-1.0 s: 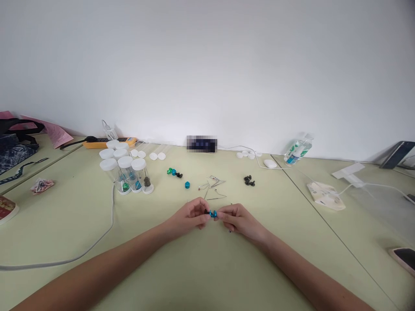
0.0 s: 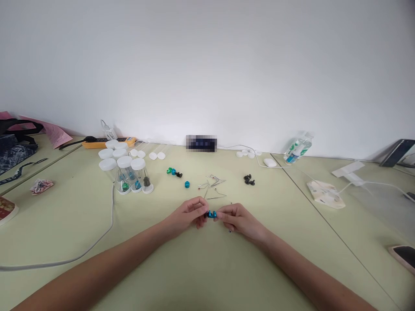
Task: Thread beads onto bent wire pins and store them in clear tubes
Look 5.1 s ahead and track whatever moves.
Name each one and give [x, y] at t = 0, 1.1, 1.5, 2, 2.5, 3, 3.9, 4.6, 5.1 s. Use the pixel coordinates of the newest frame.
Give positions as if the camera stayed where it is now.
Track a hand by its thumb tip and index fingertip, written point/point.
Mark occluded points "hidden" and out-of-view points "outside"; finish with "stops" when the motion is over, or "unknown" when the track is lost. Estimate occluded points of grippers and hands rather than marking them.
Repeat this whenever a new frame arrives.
left hand: [209, 208]/[208, 213] [210, 218]/[207, 214] [209, 213]/[207, 212] [210, 218]/[209, 213] [209, 212]/[207, 213] stops

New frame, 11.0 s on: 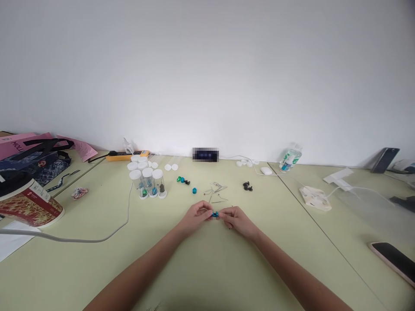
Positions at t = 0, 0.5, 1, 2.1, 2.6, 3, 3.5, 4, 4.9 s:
blue bead assembly with wire pins and dark end: [215, 214] [214, 214] [217, 215] [216, 215] [228, 198] [218, 212] [208, 215] [204, 220] [194, 234]
clear tube with white base: [177, 162] [177, 162] [177, 162] [175, 160] [209, 194] [198, 212] [195, 218] [196, 220] [203, 230]
left hand: [213, 210]/[212, 212] [214, 211]/[212, 210] [214, 212]/[211, 215] [185, 162]/[183, 158] [208, 198]/[209, 185] [202, 222]/[208, 208] [202, 225]/[207, 213] [202, 227]/[208, 219] [206, 240]/[213, 228]
right hand: [221, 213]/[222, 224] [219, 213]/[220, 224] [220, 213]/[224, 225] [221, 213]/[221, 223] [232, 200]/[234, 213] [225, 208]/[224, 215] [224, 204]/[225, 209] [220, 208]/[224, 213] [215, 234]/[216, 227]

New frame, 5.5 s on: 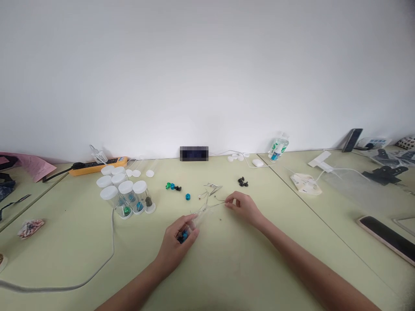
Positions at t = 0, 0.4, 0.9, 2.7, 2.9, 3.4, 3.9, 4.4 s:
clear tube with white base: [189, 228] [193, 226] [195, 226] [192, 222] [191, 221] [189, 225] [188, 237] hidden
round white tube lid: hidden hidden hidden [229, 157] [221, 160] [193, 208] [190, 227] [188, 229]
left hand: [196, 230]/[197, 218] [196, 230]/[198, 218] [197, 230]/[198, 218] [195, 228]/[195, 215] [195, 227]/[194, 214] [194, 229]/[192, 221] [198, 240]/[201, 231] [200, 240]/[202, 228]
right hand: [228, 204]/[227, 205] [219, 185]/[218, 186] [201, 182]/[201, 179] [224, 162]/[227, 159] [218, 165]/[219, 164] [185, 217]/[189, 210] [186, 231]/[193, 230] [182, 230]/[189, 228]

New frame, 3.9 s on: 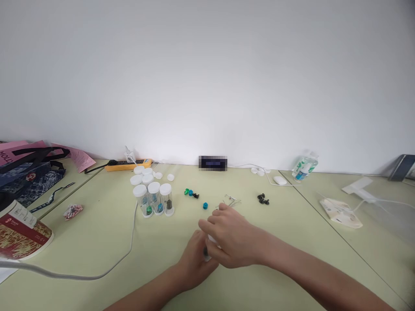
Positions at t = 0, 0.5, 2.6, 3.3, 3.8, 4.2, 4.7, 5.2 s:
blue bead assembly with wire pins and dark end: [206, 251] hidden [150, 231] stops
clear tube with white base: [208, 248] hidden [146, 226] stops
round white tube lid: [212, 238] [209, 240] [141, 213] stops
round blue bead: [205, 206] [205, 206] [205, 206] [206, 206] [210, 209] [216, 214] [217, 218] [214, 219]
left hand: [217, 253]/[220, 244] [220, 253]/[222, 242] [170, 253]/[165, 262] [211, 209]/[209, 205] [217, 212]/[213, 210] [222, 218]/[218, 216] [223, 223]/[218, 220] [223, 223]/[221, 223]
right hand: [210, 241]/[216, 242] [204, 239]/[211, 239] [280, 282]/[277, 249] [231, 207]/[230, 203] [218, 210]/[218, 213] [230, 201]/[226, 204] [228, 202]/[224, 205] [222, 216]/[214, 217]

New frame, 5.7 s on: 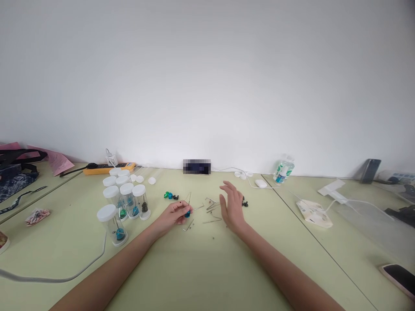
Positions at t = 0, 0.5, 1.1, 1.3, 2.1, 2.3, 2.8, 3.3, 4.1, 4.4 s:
round blue bead: [187, 214] [186, 212] [186, 213] [186, 211] [183, 209] [183, 208] [182, 207] [182, 208] [185, 215] [186, 215]
thin metal wire pin: [189, 200] [187, 199] [187, 200] [187, 199] [181, 193] [181, 193] [183, 195] [183, 196] [189, 199] [191, 198]
thin metal wire pin: [189, 225] [189, 225] [189, 225] [189, 225] hidden hidden hidden [168, 255] [195, 210] [196, 209]
left hand: [191, 207]/[190, 213] [189, 206]/[190, 211] [188, 205]/[190, 210] [188, 205]/[190, 209] [184, 202]/[188, 204] [183, 201]/[187, 203] [183, 200]/[187, 203] [184, 201]/[188, 204] [189, 207]/[191, 212] [189, 208]/[191, 213]
right hand: [222, 198]/[218, 191] [228, 214]/[225, 212] [226, 216]/[223, 214] [226, 215]/[222, 214] [184, 228]/[186, 229] [186, 224]/[185, 227] [185, 253]/[180, 261] [177, 252]/[172, 256] [198, 223]/[191, 226] [198, 224]/[192, 228]

